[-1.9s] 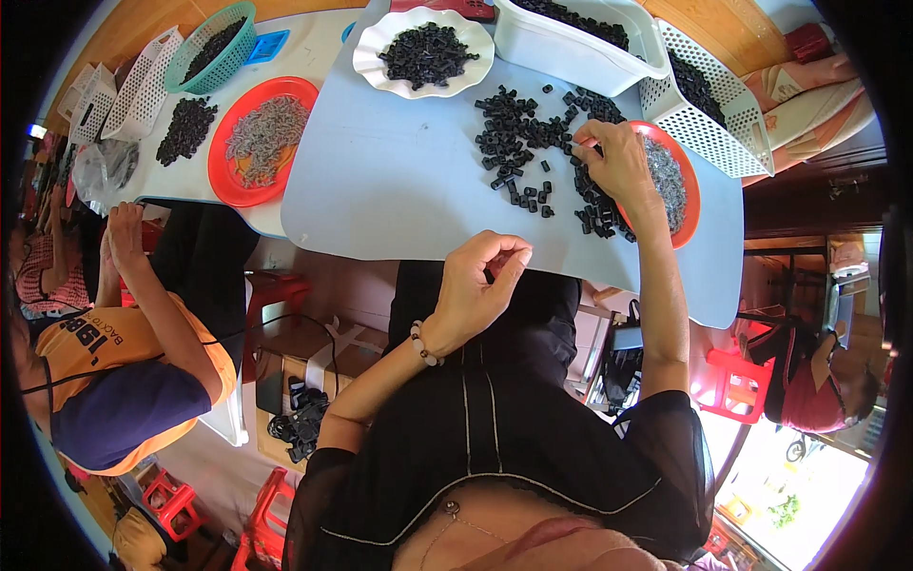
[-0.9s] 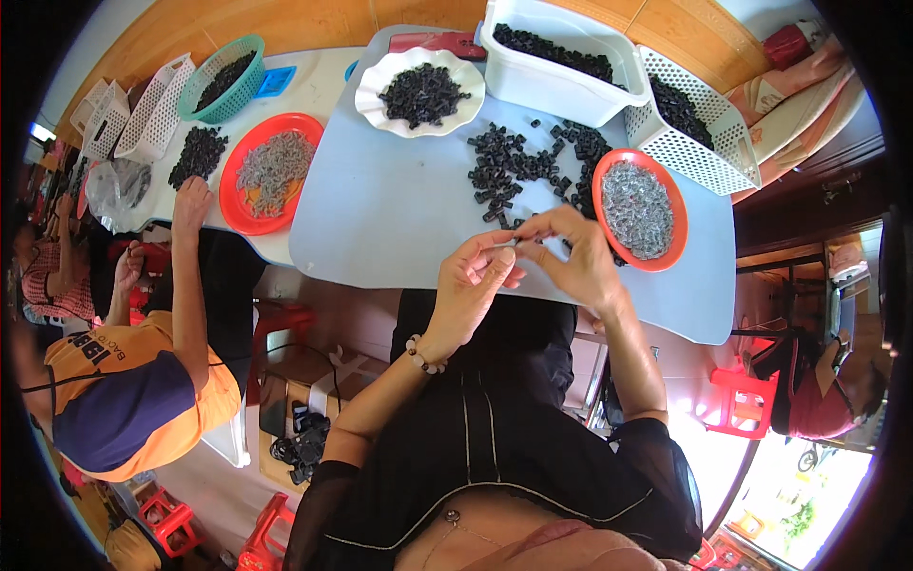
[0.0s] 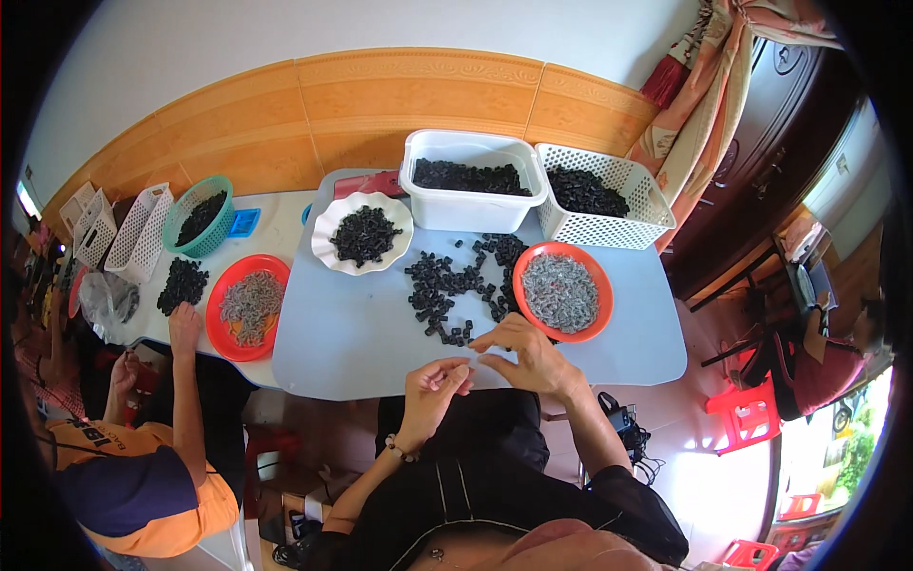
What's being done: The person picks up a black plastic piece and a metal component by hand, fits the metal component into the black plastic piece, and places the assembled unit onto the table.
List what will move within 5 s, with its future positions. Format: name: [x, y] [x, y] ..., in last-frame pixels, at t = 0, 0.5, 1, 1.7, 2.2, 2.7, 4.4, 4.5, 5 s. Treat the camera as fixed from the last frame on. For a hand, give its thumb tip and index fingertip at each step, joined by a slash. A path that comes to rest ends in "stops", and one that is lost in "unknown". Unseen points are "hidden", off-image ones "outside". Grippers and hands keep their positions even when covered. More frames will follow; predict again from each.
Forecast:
small black plastic piece: hidden hidden hidden hidden [479, 356] [477, 347] [465, 364] [460, 365] [449, 362]
left hand: [464, 369]/[468, 359] [460, 366]/[468, 366] [458, 368]/[466, 366] [464, 365]/[477, 364] [468, 348]/[487, 357] [471, 348]/[480, 351] [458, 360]/[472, 357] [453, 361]/[468, 359] [451, 368]/[454, 355]
right hand: [487, 359]/[480, 344] [551, 306]/[546, 294] [549, 303]/[547, 299] [555, 289]/[556, 290] [502, 339]/[498, 337] [490, 344]/[487, 341] [478, 366]/[472, 355] [473, 371]/[466, 355] [484, 288]/[479, 279]

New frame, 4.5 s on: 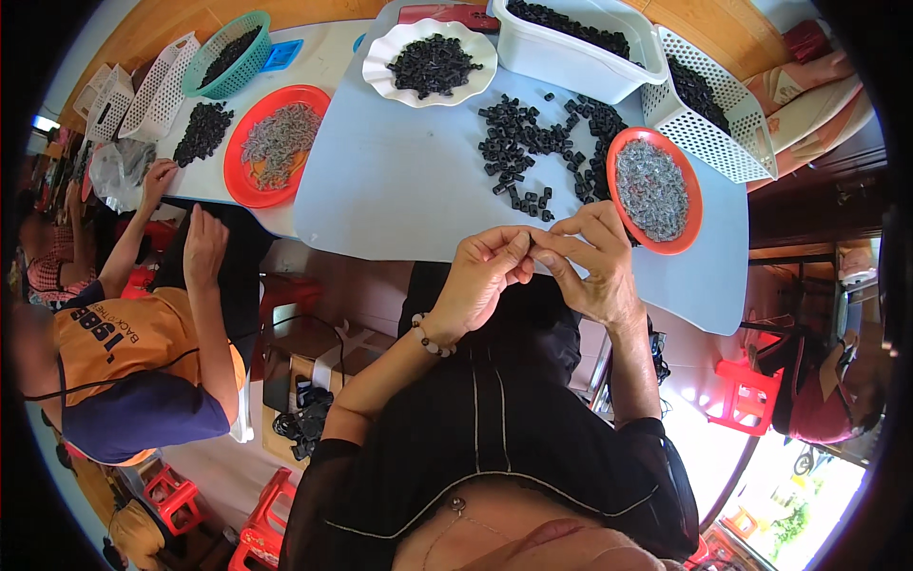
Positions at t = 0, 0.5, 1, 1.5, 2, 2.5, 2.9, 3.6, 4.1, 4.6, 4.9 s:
small black plastic piece: [531, 244] [517, 237] [502, 232] [506, 238] [516, 242] [532, 260] [537, 274] [546, 265] [544, 275] [538, 273] [535, 261]
small black plastic piece: hidden hidden hidden [546, 168] [549, 202] [542, 259] [542, 274] [554, 265] [551, 275] [545, 273] [542, 261]
left hand: [523, 237]/[540, 238] [519, 244]/[524, 228] [503, 240]/[506, 226] [507, 248]/[506, 229] [516, 253]/[516, 235] [529, 266]/[527, 255] [526, 272]/[527, 266] [543, 268]/[536, 257] [542, 278]/[538, 266] [538, 277]/[534, 264] [531, 265]/[529, 253]
right hand: [545, 255]/[543, 234] [574, 157]/[570, 144] [580, 160]/[577, 151] [556, 172]/[555, 165] [553, 205]/[556, 201] [548, 259]/[549, 256] [543, 271]/[548, 272] [562, 253]/[545, 255] [568, 267]/[530, 266] [560, 263]/[527, 268] [580, 240]/[540, 247]

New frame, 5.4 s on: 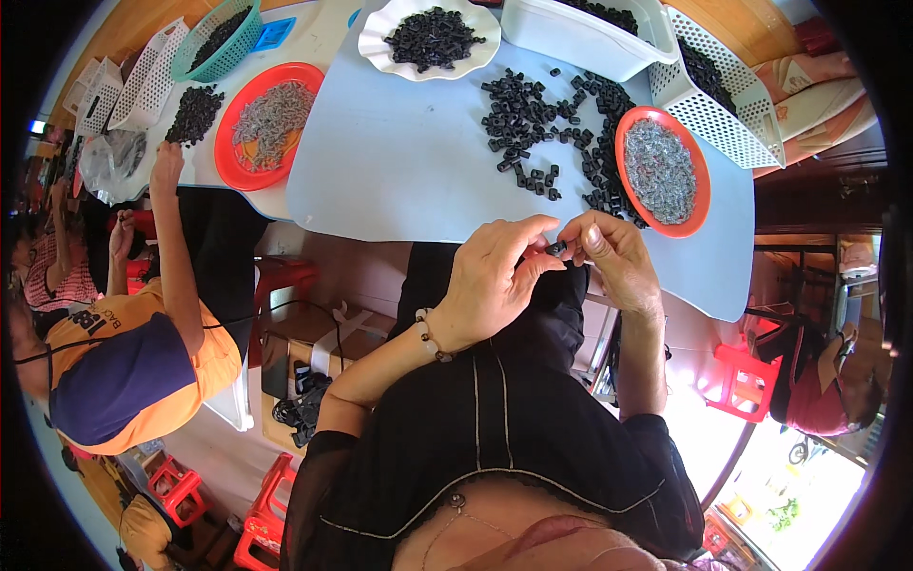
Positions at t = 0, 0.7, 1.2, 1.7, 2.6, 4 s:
small black plastic piece: hidden hidden hidden [567, 151] [555, 250] [562, 232]
left hand: [552, 257]/[554, 221] [549, 243]/[543, 234] [541, 239]/[535, 235] [531, 219]/[530, 213] [545, 246]/[549, 248] [560, 234]/[564, 228]
right hand: [589, 223]/[561, 236] [714, 94]/[711, 87] [604, 133]/[602, 125] [580, 159]/[582, 151] [562, 259]/[561, 236] [675, 168]/[673, 169]

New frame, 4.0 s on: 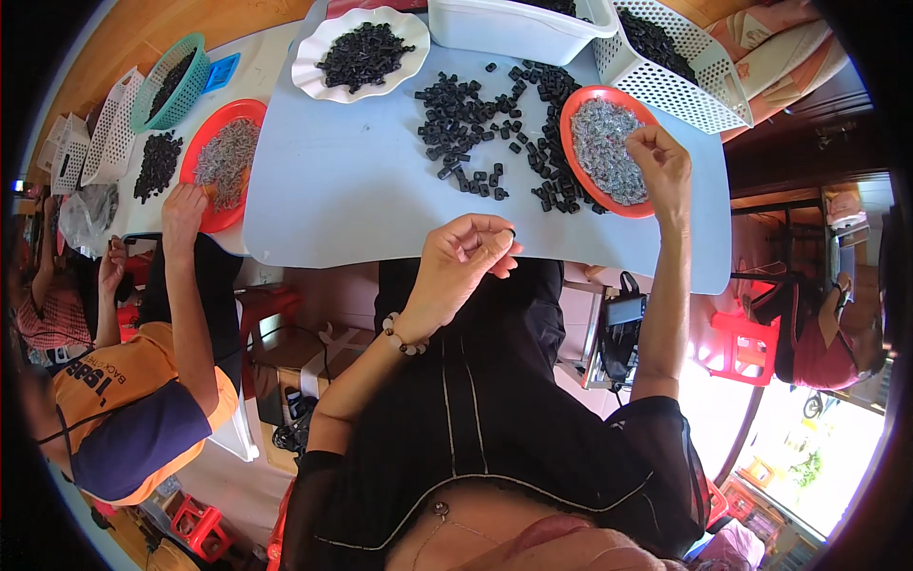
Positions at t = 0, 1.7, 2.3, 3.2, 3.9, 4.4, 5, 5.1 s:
small black plastic piece: [511, 233] [478, 229] [475, 231] [492, 250] [501, 261] [501, 273] [495, 257] [494, 258]
small black plastic piece: hidden hidden hidden [506, 243] [509, 259] [507, 272] [502, 257] [503, 260]
left hand: [507, 235]/[514, 228] [474, 236]/[478, 223] [471, 240]/[475, 226] [491, 261]/[489, 242] [488, 268]/[488, 255] [484, 272]/[489, 262] [488, 267]/[486, 251] [489, 267]/[488, 251]
right hand: [630, 146]/[628, 147] [544, 124]/[541, 119] [521, 118]/[514, 110] [509, 250]/[511, 233] [509, 270]/[514, 253] [512, 278]/[511, 266] [504, 266]/[506, 251] [503, 268]/[508, 255]

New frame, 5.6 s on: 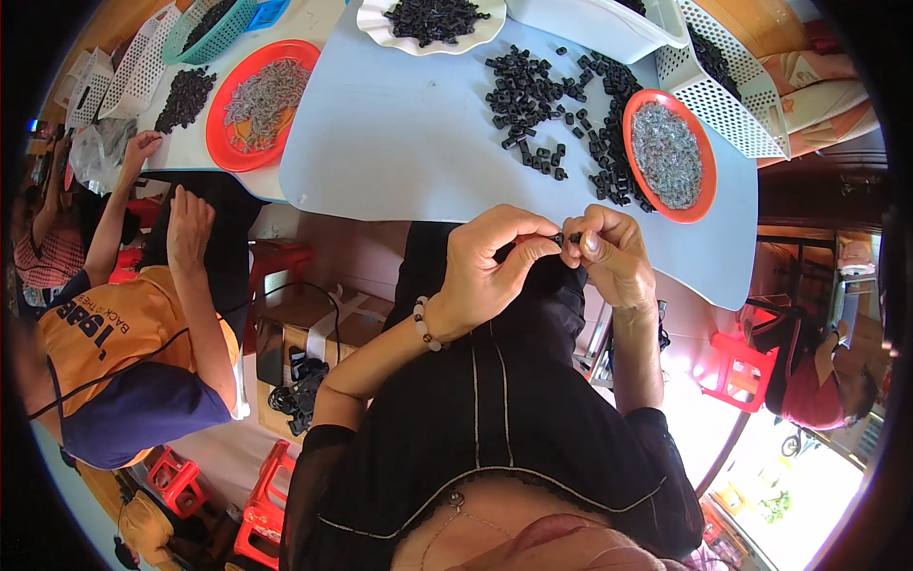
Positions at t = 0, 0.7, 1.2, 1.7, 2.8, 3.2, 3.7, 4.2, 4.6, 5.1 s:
small black plastic piece: hidden hidden hidden hidden hidden hidden hidden [577, 110] [579, 165] [535, 190]
left hand: [546, 243]/[546, 229] [546, 246]/[553, 239] [556, 235]/[555, 225] [561, 245]/[564, 228] [555, 242]/[560, 223] [540, 222]/[540, 208] [534, 222]/[535, 217] [534, 218]/[534, 212] [550, 202]/[548, 185] [530, 196]/[535, 182]
right hand: [588, 232]/[581, 241] [566, 250]/[571, 253] [584, 230]/[566, 233] [593, 224]/[550, 228] [585, 225]/[564, 228] [640, 125]/[636, 123] [610, 97]/[605, 89] [590, 116]/[588, 108] [582, 168]/[579, 159] [555, 200]/[549, 187]

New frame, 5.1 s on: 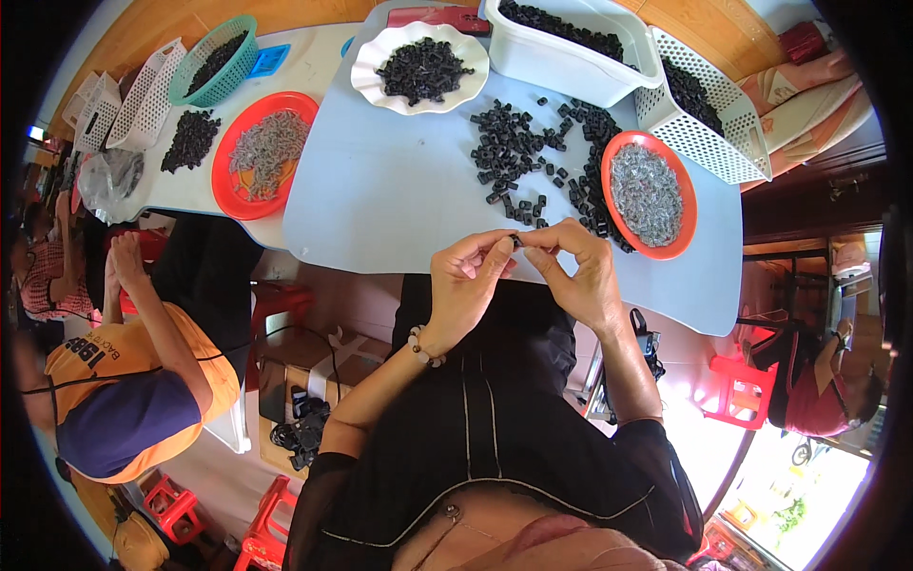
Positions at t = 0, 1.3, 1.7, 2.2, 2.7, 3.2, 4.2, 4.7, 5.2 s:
small black plastic piece: [515, 241] hidden hidden hidden hidden hidden [573, 230] [531, 252] [517, 263]
left hand: [511, 247]/[516, 234] [533, 244]/[538, 238] [644, 207]/[637, 187] [646, 194]/[642, 191] [650, 184]/[647, 194] [648, 200]/[638, 190] [568, 231]/[571, 233] [521, 251]/[526, 250] [509, 261]/[514, 259]
right hand: [534, 249]/[528, 237] [653, 165]/[650, 179] [667, 178]/[656, 197] [655, 188]/[652, 197] [658, 193]/[656, 192] [668, 187]/[664, 187] [587, 248]/[587, 237] [560, 160]/[558, 154] [549, 157]/[545, 150]

